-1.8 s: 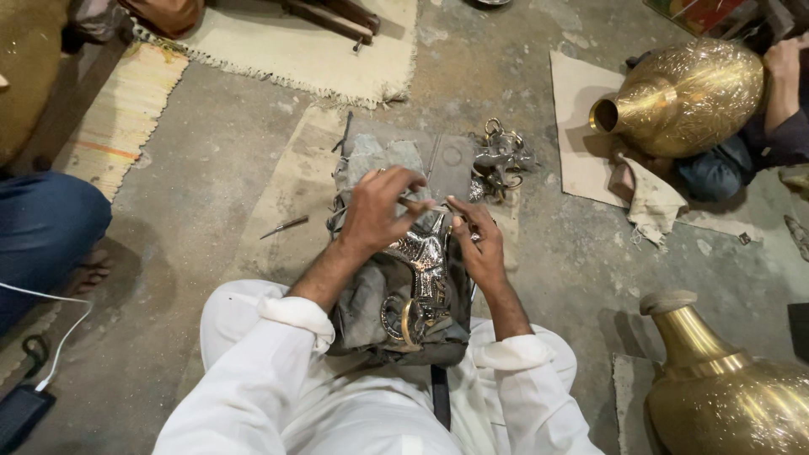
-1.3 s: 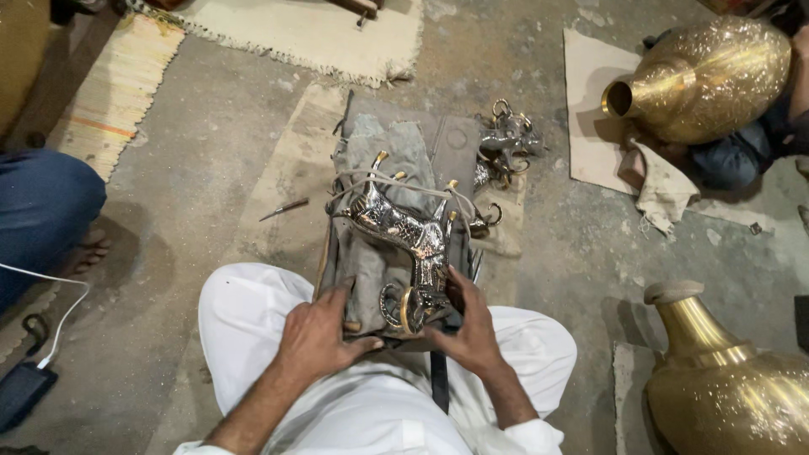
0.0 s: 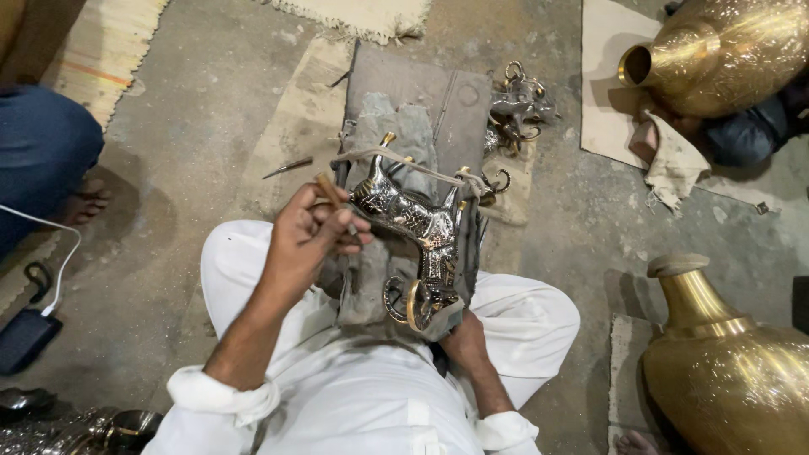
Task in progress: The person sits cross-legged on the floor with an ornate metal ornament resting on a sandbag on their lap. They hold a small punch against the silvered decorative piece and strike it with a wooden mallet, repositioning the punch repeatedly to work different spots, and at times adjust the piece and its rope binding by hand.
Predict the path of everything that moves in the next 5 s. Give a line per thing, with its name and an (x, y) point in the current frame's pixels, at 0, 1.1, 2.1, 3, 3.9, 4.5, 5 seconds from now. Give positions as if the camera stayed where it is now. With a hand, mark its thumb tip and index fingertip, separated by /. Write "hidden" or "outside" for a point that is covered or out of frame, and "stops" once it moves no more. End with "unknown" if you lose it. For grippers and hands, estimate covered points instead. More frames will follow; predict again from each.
small metal punch: (334, 197) (441, 208) (453, 209) (457, 220) (453, 216) (456, 220) (451, 223)
dark wooden stick mallet: (440, 359) (529, 214) (558, 226) (580, 235) (574, 230) (590, 228) (560, 246)
left hand: (349, 217)/(348, 199) (436, 226)/(442, 198) (443, 230)/(453, 203) (437, 236)/(463, 211) (423, 236)/(452, 208) (419, 226)/(457, 209) (416, 235)/(450, 212)
right hand: (435, 323)/(445, 305) (519, 244)/(531, 220) (561, 234)/(568, 206) (562, 247)/(582, 232) (567, 242)/(571, 215) (563, 238)/(578, 223) (559, 255)/(569, 227)

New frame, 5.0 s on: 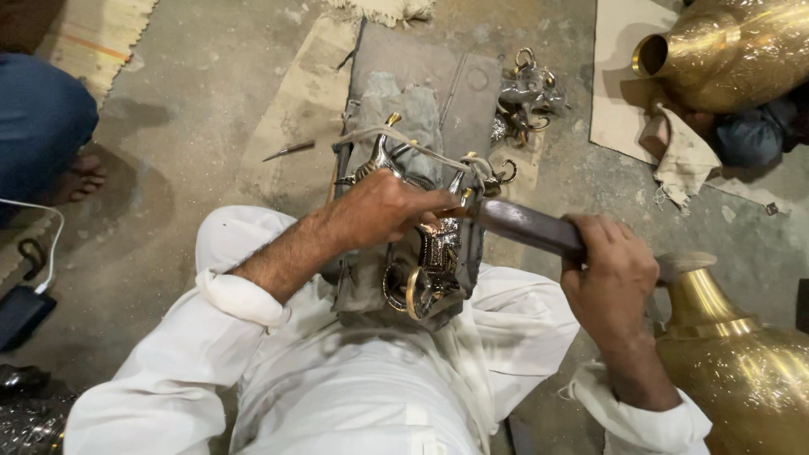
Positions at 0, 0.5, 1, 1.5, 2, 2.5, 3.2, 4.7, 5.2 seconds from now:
small metal punch: (455, 212) (435, 202) (442, 206) (444, 211) (398, 175) (418, 199) (426, 202) (423, 208) (436, 209)
dark wooden stick mallet: (566, 239) (572, 211) (571, 214) (590, 213) (551, 224) (596, 202) (574, 178) (606, 199) (605, 197)
left hand: (418, 224)/(455, 201) (418, 210)/(438, 187) (414, 220)/(443, 192) (421, 213)/(450, 202) (413, 196)/(412, 180) (423, 214)/(418, 189) (419, 214)/(419, 191) (411, 210)/(426, 191) (410, 213)/(430, 191)
right hand: (565, 248)/(576, 220) (568, 216)/(564, 187) (572, 214)/(584, 188) (578, 217)/(591, 196) (551, 243)/(557, 211) (560, 202)/(587, 182) (585, 180)/(580, 170) (581, 191)/(575, 177) (591, 193)/(589, 177)

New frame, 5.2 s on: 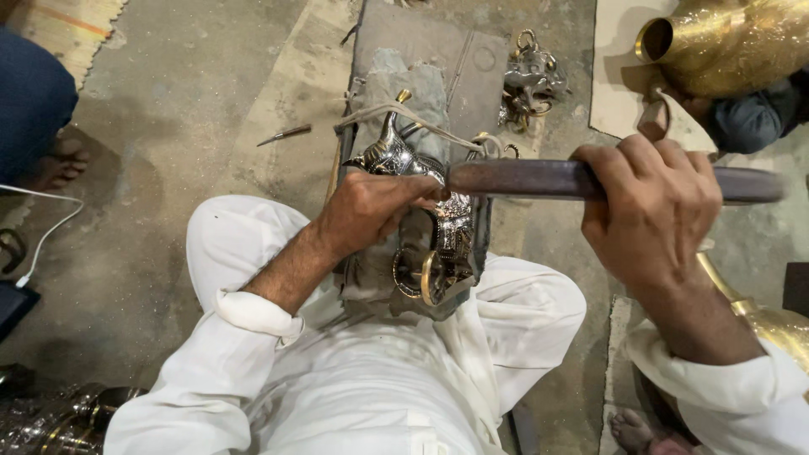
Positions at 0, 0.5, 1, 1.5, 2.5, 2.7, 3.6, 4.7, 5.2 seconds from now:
small metal punch: (439, 195) (442, 196) (447, 199) (448, 202) (425, 191) (424, 191) (438, 191) (408, 181) (410, 182)
dark wooden stick mallet: (613, 181) (583, 188) (593, 205) (604, 214) (597, 197) (597, 193) (616, 194) (566, 145) (590, 144)
left hand: (412, 199)/(434, 177) (421, 197)/(440, 184) (415, 199)/(444, 184) (417, 199)/(445, 186) (421, 195)/(430, 175) (416, 194)/(428, 175) (421, 198)/(438, 178) (409, 190)/(400, 168) (406, 200)/(408, 164)
right hand: (598, 177)/(599, 161) (592, 187)/(598, 168) (584, 192)/(586, 178) (586, 214)/(595, 193) (578, 185)/(572, 171) (577, 188)/(565, 162) (596, 188)/(598, 169) (550, 141)/(535, 117) (564, 139)/(550, 116)

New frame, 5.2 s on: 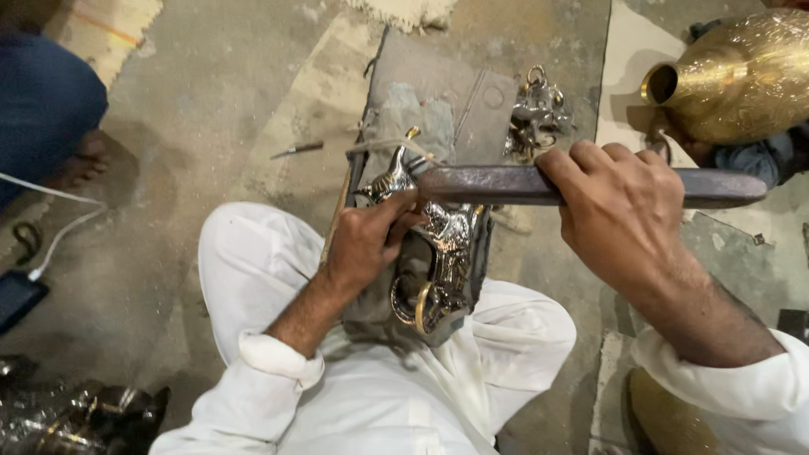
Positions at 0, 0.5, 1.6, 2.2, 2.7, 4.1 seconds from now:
small metal punch: (415, 206) (401, 204) (399, 211) (395, 206) (402, 217) (419, 214)
dark wooden stick mallet: (589, 186) (577, 182) (596, 157) (610, 156) (608, 160) (593, 172)
left hand: (410, 222)/(413, 190) (413, 213)/(403, 191) (414, 219)/(404, 204) (415, 216)/(407, 198) (423, 222)/(415, 212) (431, 225)/(425, 205)
right hand: (564, 179)/(552, 157) (563, 190)/(549, 152) (549, 159)/(531, 140) (564, 160)/(546, 138) (559, 157)/(549, 137) (574, 177)/(563, 151)

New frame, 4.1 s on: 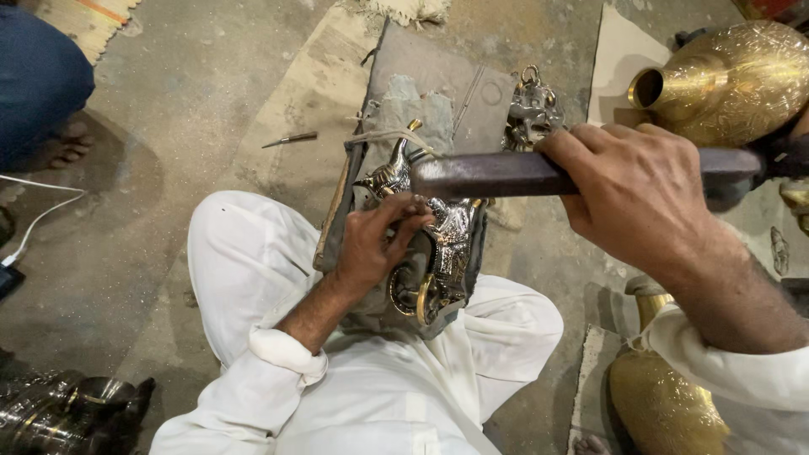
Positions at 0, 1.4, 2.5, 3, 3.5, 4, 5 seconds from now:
small metal punch: (415, 207) (416, 204) (417, 212) (421, 208) (401, 217) (405, 225) (411, 212)
dark wooden stick mallet: (587, 171) (588, 170) (615, 172) (595, 176) (615, 176) (588, 188) (590, 193)
right hand: (568, 175)/(558, 149) (566, 162)/(560, 143) (574, 166)/(572, 154) (579, 173)/(571, 153) (559, 169)/(555, 156) (560, 187)/(553, 164) (572, 185)/(570, 169)

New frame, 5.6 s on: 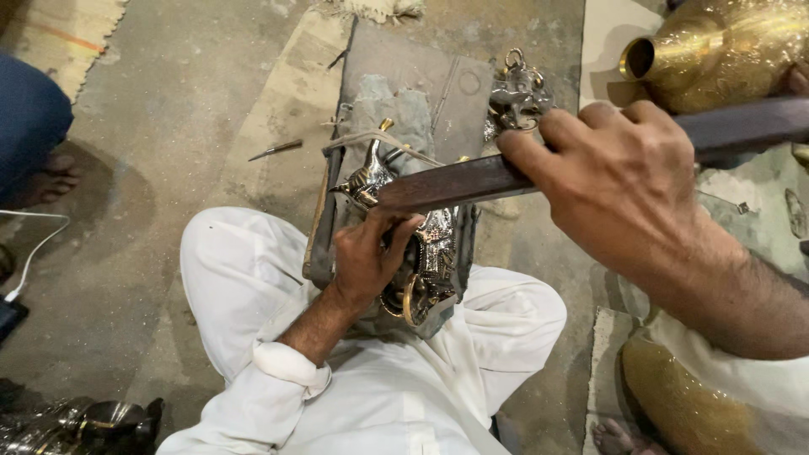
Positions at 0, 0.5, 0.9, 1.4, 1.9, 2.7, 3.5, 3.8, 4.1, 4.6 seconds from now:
small metal punch: (392, 220) (394, 218) (392, 217) (411, 202) (411, 210) (402, 206) (404, 211) (414, 201) (414, 201) (299, 209)
dark wooden stick mallet: (594, 157) (562, 164) (593, 158) (579, 166) (595, 173) (623, 170) (588, 166) (562, 159) (571, 160) (531, 242)
left hand: (416, 220)/(404, 207) (415, 218)/(400, 210) (413, 217)/(399, 207) (418, 215)/(411, 201) (419, 219)/(411, 200) (417, 215)/(409, 195) (423, 220)/(411, 202) (424, 219)/(413, 198) (421, 217)/(412, 197) (318, 222)/(310, 209)
right hand: (540, 153)/(526, 136) (532, 158)/(535, 144) (533, 149)/(536, 135) (561, 167)/(548, 145) (560, 169)/(551, 155) (558, 168)/(558, 156) (555, 161)/(541, 144) (555, 161)/(537, 145) (559, 161)/(549, 144) (520, 245)/(513, 235)

